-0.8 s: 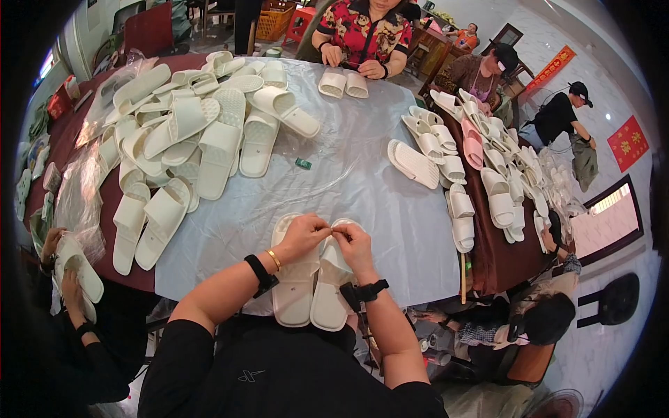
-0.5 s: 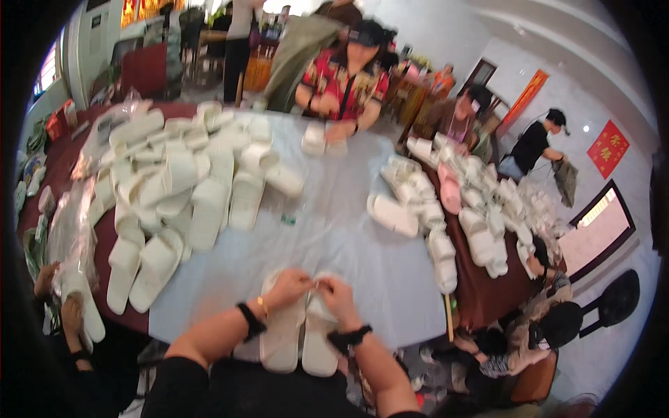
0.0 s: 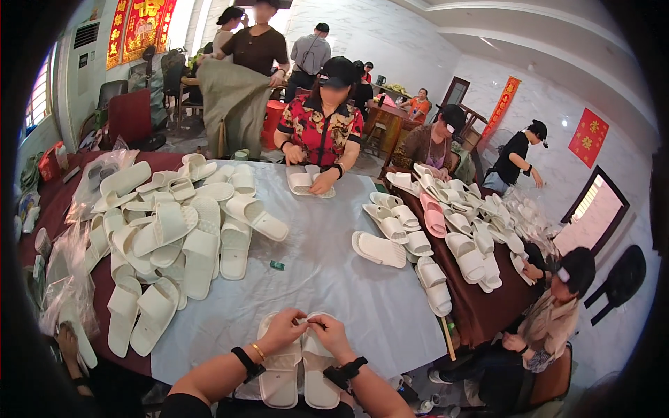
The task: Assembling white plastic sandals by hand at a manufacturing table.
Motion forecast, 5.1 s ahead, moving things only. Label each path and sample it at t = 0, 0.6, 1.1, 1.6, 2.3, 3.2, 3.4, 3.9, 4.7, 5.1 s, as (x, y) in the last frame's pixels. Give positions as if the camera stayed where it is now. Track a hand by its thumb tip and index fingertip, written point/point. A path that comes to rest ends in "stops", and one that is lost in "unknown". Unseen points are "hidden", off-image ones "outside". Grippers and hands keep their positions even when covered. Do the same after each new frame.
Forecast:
white slide sandal: (279, 364) (278, 372) (279, 360) (261, 353) (154, 254) (138, 301) stops
white slide sandal: (321, 365) (320, 372) (321, 353) (294, 374) (164, 261) (190, 312) stops
white slide sandal: (379, 249) (379, 249) (379, 249) (379, 249) (379, 249) (392, 251) (397, 264) (300, 325) (286, 370) (288, 363)
white slide sandal: (375, 254) (375, 254) (375, 254) (375, 254) (375, 254) (412, 260) (421, 262) (340, 334) (334, 359) (326, 359)
left hand: (307, 324)/(304, 321) (299, 333)/(294, 330) (292, 352)/(286, 345) (284, 361)/(277, 359) (163, 283)/(155, 260) (160, 315)/(153, 294) (179, 314)/(173, 295) (288, 334)/(292, 328) (282, 340)/(275, 329) (280, 359)/(272, 345)
right hand: (311, 324)/(310, 318) (303, 335)/(303, 329) (340, 314)/(341, 309) (350, 338)/(346, 337) (369, 293)/(373, 285) (383, 250)/(384, 244) (435, 267)/(438, 263) (362, 345)/(356, 340) (354, 328)/(357, 317) (341, 347)/(349, 333)

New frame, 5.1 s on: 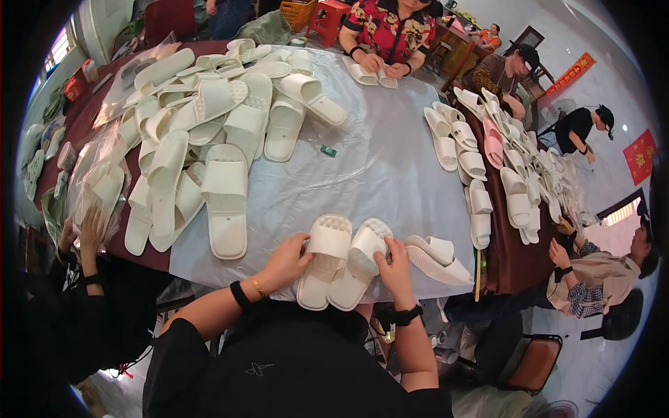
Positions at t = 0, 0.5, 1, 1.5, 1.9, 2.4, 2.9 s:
nested pair of white sandals: (438, 260) (441, 254) (462, 238) (446, 242) stops
left hand: (313, 256)/(307, 239) (289, 236)/(287, 217) (290, 179)/(287, 174) (286, 175)/(286, 176) (290, 168)/(286, 170) (288, 154)/(286, 155) (292, 165)/(291, 165)
right hand: (379, 253)/(389, 240) (433, 273)/(459, 250) (449, 251)/(461, 239) (410, 261)/(415, 251) (374, 268)/(381, 254) (382, 255)/(391, 239) (372, 255)/(382, 242)

